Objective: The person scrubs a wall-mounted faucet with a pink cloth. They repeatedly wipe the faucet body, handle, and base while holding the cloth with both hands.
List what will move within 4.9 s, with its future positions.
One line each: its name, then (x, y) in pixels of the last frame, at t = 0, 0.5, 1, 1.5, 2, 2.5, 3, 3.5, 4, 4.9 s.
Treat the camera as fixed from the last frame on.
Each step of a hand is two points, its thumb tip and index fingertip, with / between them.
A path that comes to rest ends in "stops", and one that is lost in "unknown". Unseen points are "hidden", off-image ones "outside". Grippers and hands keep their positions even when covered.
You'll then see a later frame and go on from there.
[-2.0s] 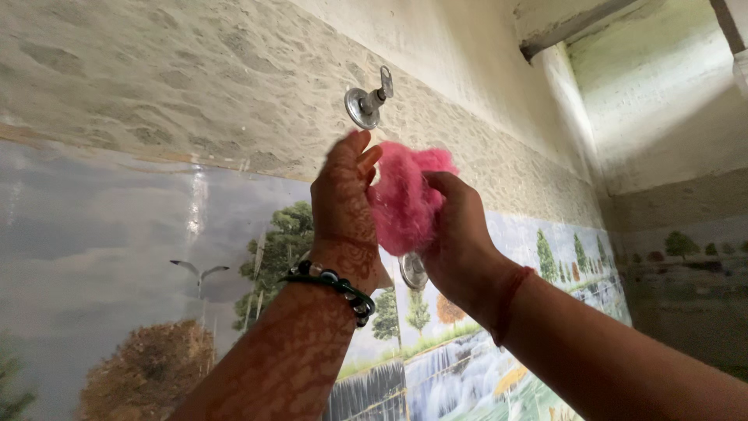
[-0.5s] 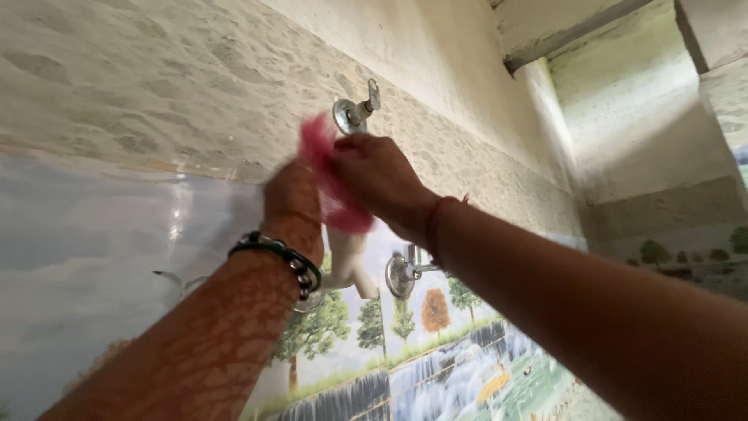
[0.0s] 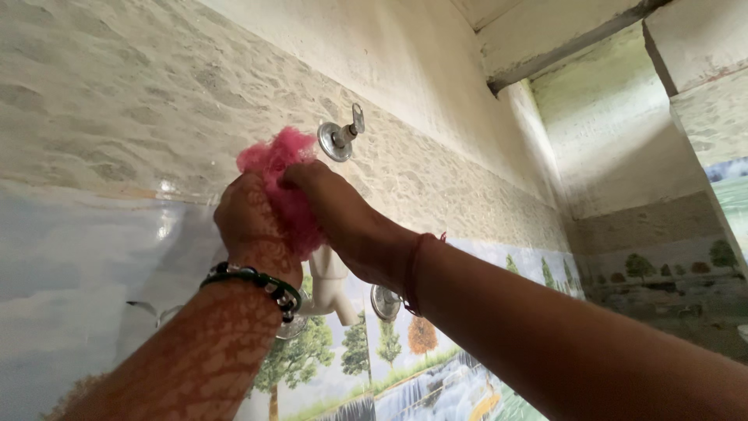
pink mesh cloth: (284, 185) (307, 232) (324, 231) (282, 235) (290, 237) (321, 232) (293, 237) (322, 203) (325, 243) (294, 245)
left hand: (262, 174)/(270, 161) (307, 237)/(308, 249) (353, 262)/(342, 263) (344, 265)/(333, 252) (364, 266)/(345, 247) (359, 272)/(338, 271) (360, 263)/(341, 252) (359, 276)/(337, 274) (357, 273)/(334, 244) (362, 272)/(345, 260)
right hand: (281, 170)/(262, 187) (307, 236)/(303, 239) (330, 236)/(332, 241) (290, 242)/(300, 248) (301, 238)/(299, 240) (324, 235)/(307, 200) (307, 223)/(304, 223) (337, 179)/(336, 173) (317, 223)/(315, 226) (334, 251)/(311, 232)

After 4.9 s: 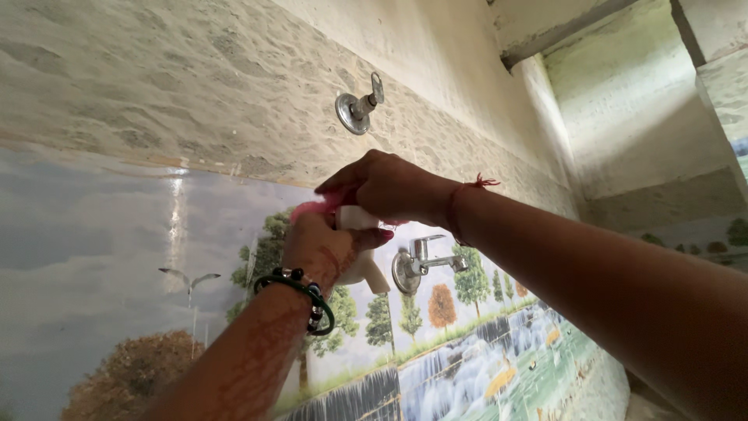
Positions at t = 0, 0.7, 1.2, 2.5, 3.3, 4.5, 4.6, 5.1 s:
pink mesh cloth: (316, 208) (320, 188) (314, 203) (321, 202) (327, 194) (397, 250) (387, 211) (393, 215)
left hand: (386, 236)/(367, 225) (351, 229)/(349, 241) (373, 232)/(353, 237) (374, 231)/(349, 228) (384, 234)/(356, 243) (370, 205)/(362, 208) (367, 206)/(369, 203) (372, 187)/(346, 219)
right hand: (357, 214)/(333, 196) (360, 207)/(339, 190) (330, 207)/(313, 198) (343, 208)/(342, 205) (343, 196)/(354, 200) (389, 217)/(376, 238) (394, 191)/(374, 203) (383, 217)/(393, 212)

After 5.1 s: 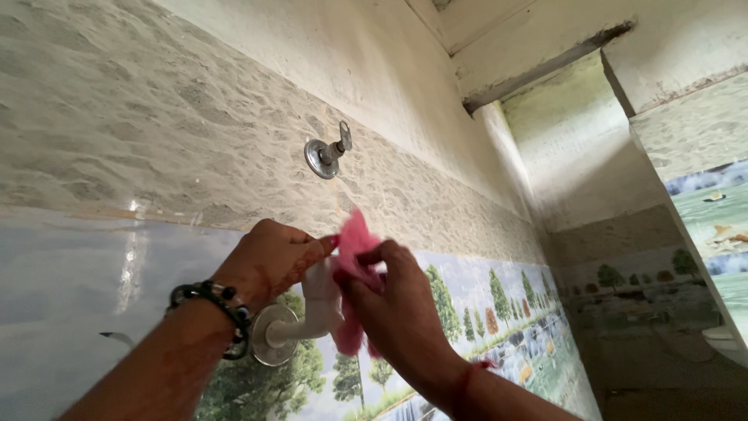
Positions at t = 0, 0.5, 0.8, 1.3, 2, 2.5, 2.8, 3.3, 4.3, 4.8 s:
pink mesh cloth: (356, 275) (342, 303) (347, 312) (368, 354) (362, 356) (363, 353) (350, 315) (387, 366) (343, 344) (322, 279)
left hand: (336, 245)/(310, 275) (336, 240)/(306, 269) (336, 246)/(317, 263) (339, 245)/(320, 264) (337, 242)/(321, 267) (336, 244)/(321, 266) (339, 242)/(319, 261) (334, 244)/(319, 264) (333, 241)/(317, 271) (302, 246)/(299, 251)
right hand: (346, 278)/(356, 272) (324, 315)/(336, 296) (332, 331)/(348, 316) (357, 317)/(356, 352) (342, 333)/(355, 355) (337, 326)/(350, 350) (326, 298)/(350, 337) (352, 333)/(381, 350) (336, 308)/(331, 348) (303, 245)/(309, 276)

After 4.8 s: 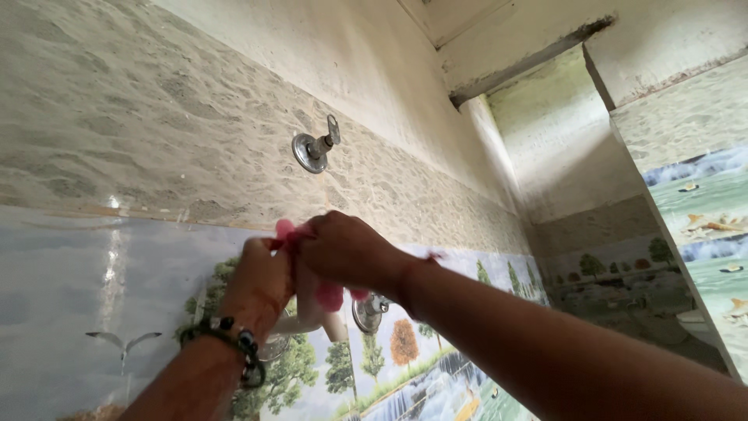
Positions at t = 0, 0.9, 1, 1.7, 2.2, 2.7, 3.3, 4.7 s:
pink mesh cloth: (318, 275) (336, 283) (339, 291) (350, 319) (369, 338) (358, 353) (327, 308) (291, 335)
left hand: (296, 241)/(293, 247) (312, 230)/(309, 245) (327, 232)/(317, 252) (340, 255)/(326, 266) (335, 249)/(328, 264) (337, 252)/(330, 256) (284, 216)/(305, 268) (295, 282)/(307, 306)
right hand: (298, 240)/(305, 271) (320, 241)/(317, 266) (329, 259)/(322, 270) (350, 287)/(334, 313) (349, 298)/(351, 325) (349, 314)/(355, 353) (292, 267)/(288, 273) (282, 242)/(295, 269)

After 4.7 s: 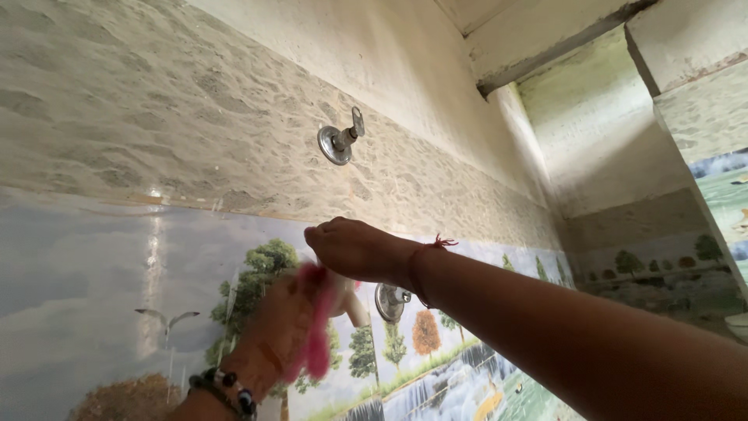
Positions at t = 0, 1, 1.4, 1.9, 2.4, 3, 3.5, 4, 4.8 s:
pink mesh cloth: (317, 322) (307, 272) (308, 292) (305, 297) (308, 300) (324, 285) (311, 294) (331, 315) (318, 274)
left hand: (321, 271)/(331, 294) (284, 224)/(307, 232) (303, 291)/(306, 289) (301, 296)/(301, 294) (301, 303)/(301, 302) (327, 288)/(312, 295) (310, 298)/(297, 302) (328, 295)/(318, 297) (288, 236)/(297, 235)
right hand: (310, 231)/(322, 258) (301, 201)/(299, 226) (300, 199)/(315, 224) (306, 244)/(319, 255) (328, 302)/(357, 281) (342, 266)/(337, 259) (314, 246)/(332, 264) (325, 260)/(336, 267) (322, 194)/(323, 194)

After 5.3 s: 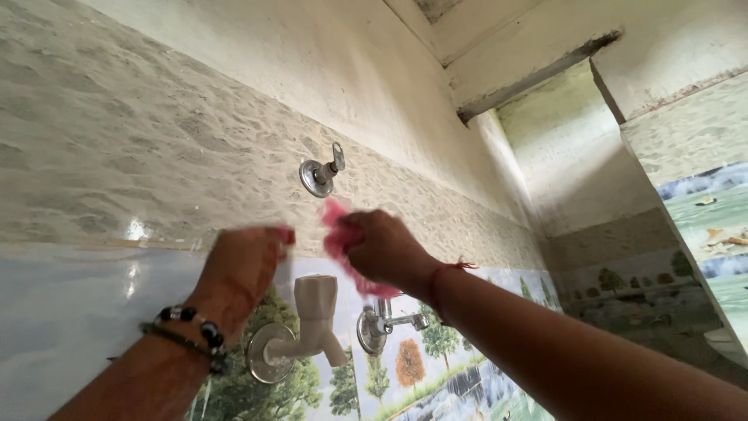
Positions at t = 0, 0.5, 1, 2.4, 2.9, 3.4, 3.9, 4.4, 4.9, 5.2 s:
pink mesh cloth: (348, 249) (348, 301) (342, 304) (348, 305) (347, 339) (340, 371) (335, 374) (347, 364) (361, 368) (376, 301)
left hand: (287, 228)/(294, 244) (323, 301)/(309, 294) (330, 297)/(320, 293) (322, 295)/(302, 285) (332, 333)/(305, 296) (338, 288)/(313, 270) (349, 283)/(320, 272) (349, 290)/(320, 278) (351, 298)/(320, 282) (346, 302)/(310, 287)
right hand: (332, 253)/(328, 236) (308, 282)/(304, 275) (316, 286)/(321, 279) (310, 264)/(332, 273) (336, 299)/(317, 315) (315, 331)/(302, 351) (318, 336)/(298, 349) (320, 329)/(300, 347) (341, 331)/(324, 346) (362, 268)/(349, 291)

